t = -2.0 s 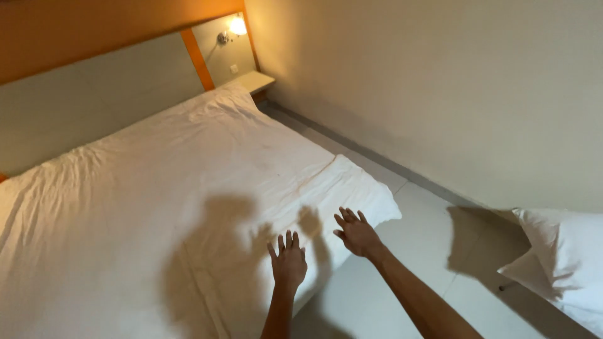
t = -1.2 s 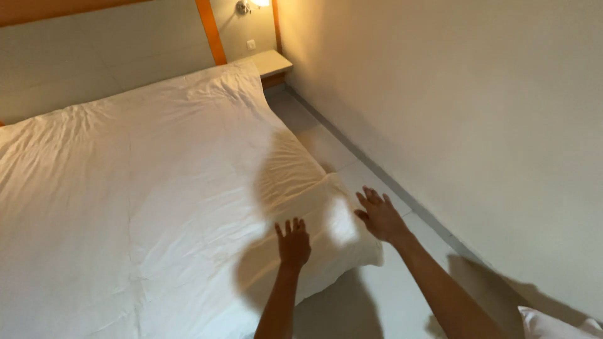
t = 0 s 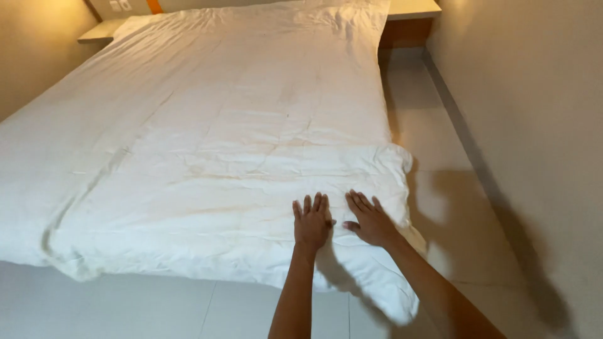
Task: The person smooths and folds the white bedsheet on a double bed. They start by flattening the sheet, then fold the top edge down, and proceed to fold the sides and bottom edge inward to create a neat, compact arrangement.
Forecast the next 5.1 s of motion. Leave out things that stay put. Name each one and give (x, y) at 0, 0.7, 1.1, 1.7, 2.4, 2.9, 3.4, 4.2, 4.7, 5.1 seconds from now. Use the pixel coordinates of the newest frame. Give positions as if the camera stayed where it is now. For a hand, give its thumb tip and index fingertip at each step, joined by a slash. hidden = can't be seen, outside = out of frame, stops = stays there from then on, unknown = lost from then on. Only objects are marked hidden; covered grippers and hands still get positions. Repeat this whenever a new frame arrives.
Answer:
white quilted bedsheet: (231, 118) (253, 151) (259, 155) (247, 166) (227, 171) (238, 171) (244, 168) (228, 140) (208, 103) (208, 103)
left hand: (332, 222)/(322, 197) (334, 218)/(331, 206) (342, 221)/(339, 203) (341, 241)/(342, 223) (340, 242)/(346, 223) (346, 243)/(346, 222) (342, 239)/(345, 218) (366, 244)/(361, 219) (365, 181)/(359, 162) (366, 115)/(356, 97)
right hand: (345, 223)/(347, 194) (352, 214)/(345, 201) (358, 218)/(353, 201) (351, 241)/(344, 225) (358, 246)/(351, 228) (353, 256)/(353, 226) (350, 251)/(349, 220) (365, 229)/(364, 204) (383, 170)/(385, 148) (409, 93)/(409, 83)

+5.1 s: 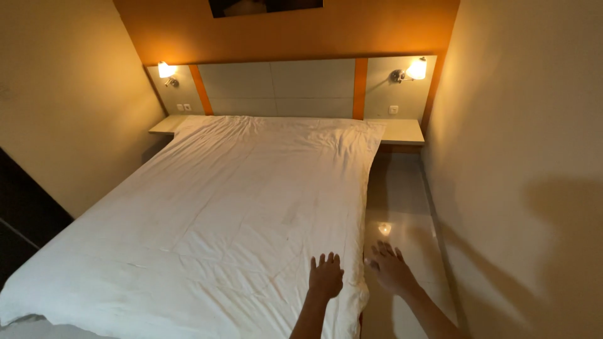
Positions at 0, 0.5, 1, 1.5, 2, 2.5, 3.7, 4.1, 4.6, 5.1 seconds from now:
white quilted bedsheet: (236, 202) (236, 202) (236, 202) (236, 202) (236, 202) (291, 159) (222, 193) stops
left hand: (341, 271)/(336, 254) (362, 222)/(356, 205) (374, 195)/(367, 182) (365, 175)/(358, 167) (363, 177)/(356, 171) (344, 162)/(337, 159) (352, 125)/(344, 120) (341, 101)/(337, 94) (335, 96)/(329, 90) (328, 99)/(322, 95)
right hand: (369, 262)/(372, 248) (395, 211)/(398, 200) (398, 178)/(400, 169) (382, 156)/(381, 148) (364, 166)/(358, 160) (344, 162)/(337, 156) (359, 114)/(358, 106) (352, 95)/(351, 87) (345, 88)/(344, 82) (332, 94)/(330, 89)

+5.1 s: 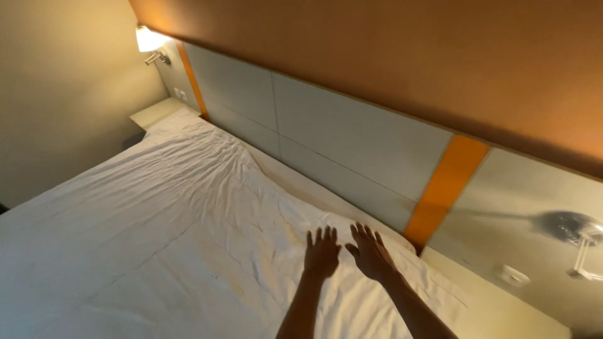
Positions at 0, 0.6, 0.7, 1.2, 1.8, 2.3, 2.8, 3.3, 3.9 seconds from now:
white quilted bedsheet: (179, 254) (179, 254) (179, 254) (261, 246) (258, 250) (256, 261) (248, 266) (252, 255) (267, 243)
left hand: (338, 246)/(332, 227) (325, 232)/(323, 217) (324, 236)/(323, 220) (319, 236)/(321, 219) (311, 223)/(316, 214) (309, 249)/(315, 237) (312, 246)/(319, 227) (316, 231)/(320, 218) (318, 201)/(319, 190)
right hand: (347, 244)/(353, 225) (329, 233)/(335, 220) (327, 237)/(335, 223) (321, 233)/(332, 220) (327, 223)/(329, 216) (323, 261)/(324, 243) (322, 250)/(326, 233) (324, 230)/(326, 230) (329, 207)/(332, 200)

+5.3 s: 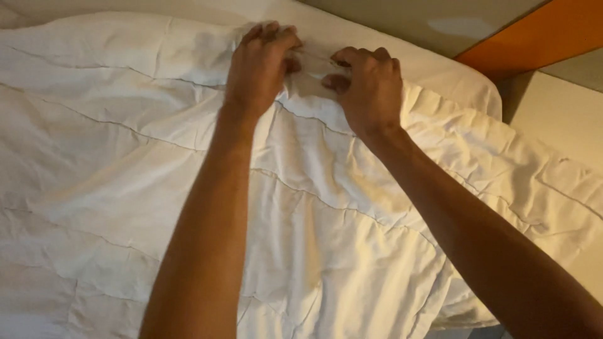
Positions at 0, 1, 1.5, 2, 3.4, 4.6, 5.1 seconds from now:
white quilted bedsheet: (254, 217) (169, 212) (118, 197) (169, 176) (153, 178) (176, 177) (137, 171)
left hand: (293, 62)/(294, 45) (288, 68)/(266, 30) (213, 27)/outside (186, 3)/outside outside outside (240, 30)/outside
right hand: (325, 81)/(338, 53) (296, 84)/(315, 37) (237, 44)/(241, 2) (167, 24)/outside (172, 32)/outside outside (259, 23)/outside

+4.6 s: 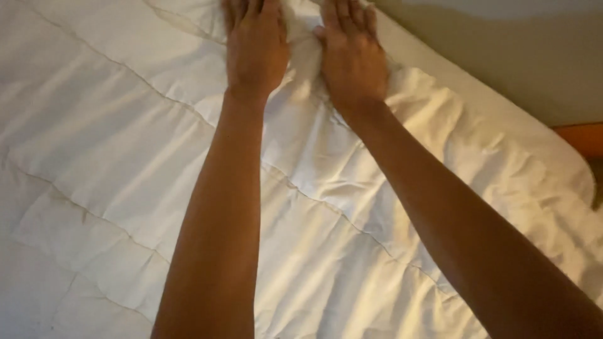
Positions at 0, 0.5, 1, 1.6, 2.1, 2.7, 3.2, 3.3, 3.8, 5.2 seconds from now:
white quilted bedsheet: (264, 207) (238, 197) (260, 196) (308, 207) (321, 215) (258, 197) (248, 219) (246, 229) (225, 244) outside
left hand: (283, 22)/outside (374, 80)/(351, 30) (414, 100)/(416, 51) (403, 114)/(452, 61) (405, 127)/(440, 65) (394, 99)/(419, 67) (353, 113)/(385, 72) (347, 120)/(379, 76) (339, 125)/(364, 92) (350, 254)/(377, 218)
right hand: (324, 34)/outside (401, 80)/(434, 37) (460, 126)/(494, 87) (491, 165)/(518, 129) (498, 163)/(519, 128) (501, 163)/(515, 137) (482, 162)/(499, 124) (482, 162)/(499, 126) (490, 180)/(506, 138) (513, 310)/(524, 276)

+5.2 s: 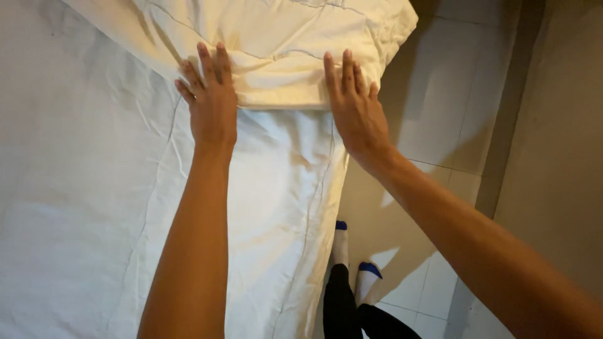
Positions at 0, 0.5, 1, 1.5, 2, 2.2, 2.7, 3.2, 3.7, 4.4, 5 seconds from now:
white quilted bedsheet: (141, 179) outside stops
left hand: (219, 97)/(217, 45) (244, 57)/(240, 16) (267, 18)/outside (265, 44)/(233, 6) (295, 121)/(274, 90) (287, 140)/(256, 91) (212, 208)/(148, 114) outside outside outside outside
right hand: (352, 104)/(330, 53) (305, 66)/(307, 14) (292, 24)/outside (289, 55)/(321, 14) (318, 134)/(329, 88) (309, 134)/(315, 80) (274, 112)/(280, 46) (225, 306)/(232, 201) outside outside outside

